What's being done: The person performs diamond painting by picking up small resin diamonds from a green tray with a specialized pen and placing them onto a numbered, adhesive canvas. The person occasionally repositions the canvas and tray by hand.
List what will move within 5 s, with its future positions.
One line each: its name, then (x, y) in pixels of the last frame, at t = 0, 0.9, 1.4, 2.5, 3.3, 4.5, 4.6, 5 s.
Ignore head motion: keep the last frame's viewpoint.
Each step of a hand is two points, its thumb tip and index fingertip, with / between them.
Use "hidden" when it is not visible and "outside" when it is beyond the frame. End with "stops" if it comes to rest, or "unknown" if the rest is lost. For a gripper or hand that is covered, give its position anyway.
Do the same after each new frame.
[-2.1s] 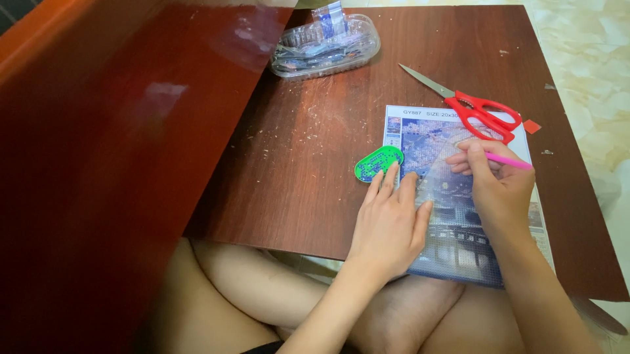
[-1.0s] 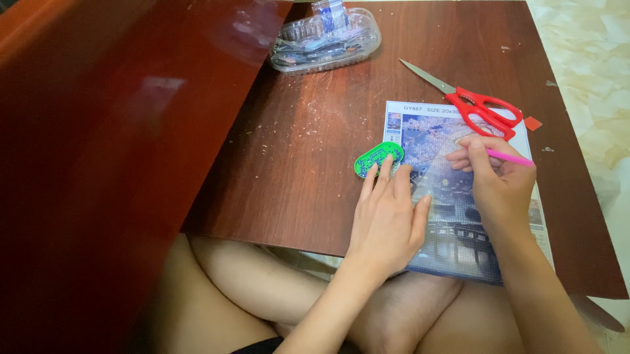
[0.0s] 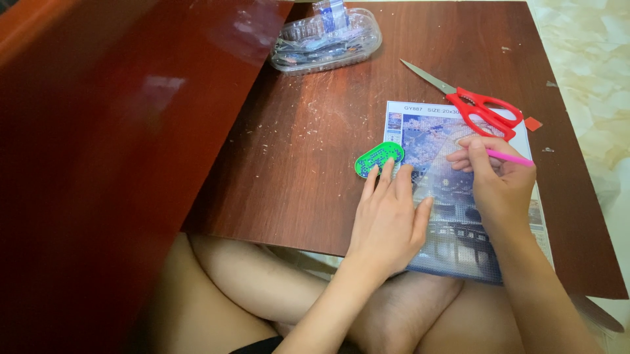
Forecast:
left hand: (428, 202)/(407, 169) (429, 202)/(408, 170) (413, 200)/(418, 178) (413, 191)/(404, 169) stops

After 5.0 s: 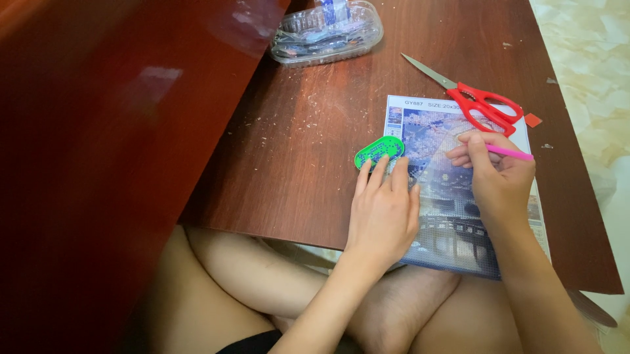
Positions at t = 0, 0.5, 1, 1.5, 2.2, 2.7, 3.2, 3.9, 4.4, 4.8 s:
pink diamond painting pen: (496, 149) (496, 150) (496, 149) (495, 150) (495, 149) (495, 146) (495, 146) (491, 150) (517, 153) (524, 145)
left hand: (416, 191)/(404, 162) (417, 191)/(404, 162) (418, 192)/(406, 162) (426, 197)/(410, 163) (417, 191)/(401, 157) (425, 207)/(436, 175) (446, 205)/(454, 174) (452, 207)/(455, 175) stops
right hand: (473, 138)/(463, 139) (473, 138)/(463, 138) (474, 138)/(463, 139) (473, 139)/(463, 139) (472, 139)/(462, 138) (472, 135)/(464, 135) (473, 134)/(462, 134) (467, 138)/(457, 136) (490, 135)/(486, 133) (498, 136)/(497, 117)

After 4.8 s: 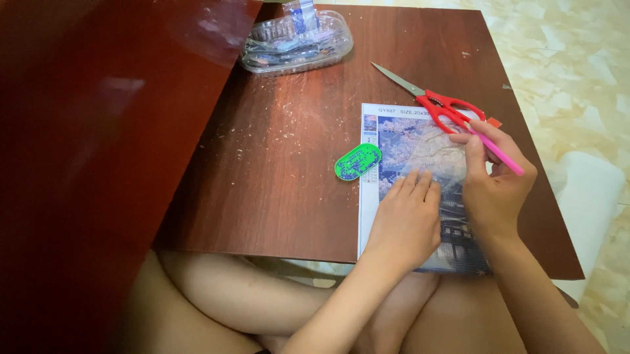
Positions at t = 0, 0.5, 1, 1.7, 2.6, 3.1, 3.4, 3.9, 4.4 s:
pink diamond painting pen: (495, 150) (452, 142) (384, 130) (382, 129) (449, 136) (430, 144) (428, 145) (427, 146) (386, 128)
left hand: (432, 214)/(431, 183) (437, 215)/(436, 184) (433, 221)/(430, 206) (430, 218)/(426, 218) (435, 212)/(431, 178) (437, 213)/(432, 188) (437, 213)/(430, 189) (437, 214)/(431, 192) (433, 214)/(429, 201)
right hand: (471, 142)/(469, 124) (430, 136)/(414, 146) (369, 134)/(367, 143) (366, 132)/(365, 143) (426, 137)/(421, 143) (411, 151)/(405, 151) (408, 152)/(403, 153) (408, 153)/(402, 152) (368, 132)/(367, 142)

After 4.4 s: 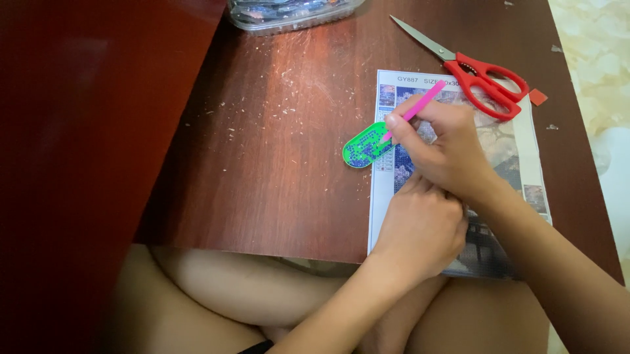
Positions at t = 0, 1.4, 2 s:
pink diamond painting pen: (411, 112) (405, 112) (456, 119)
left hand: (459, 212)/(453, 196) (457, 215)/(448, 209) (460, 208)/(457, 187)
right hand: (389, 116)/(387, 128) (384, 119)/(381, 134) (426, 122)/(421, 137)

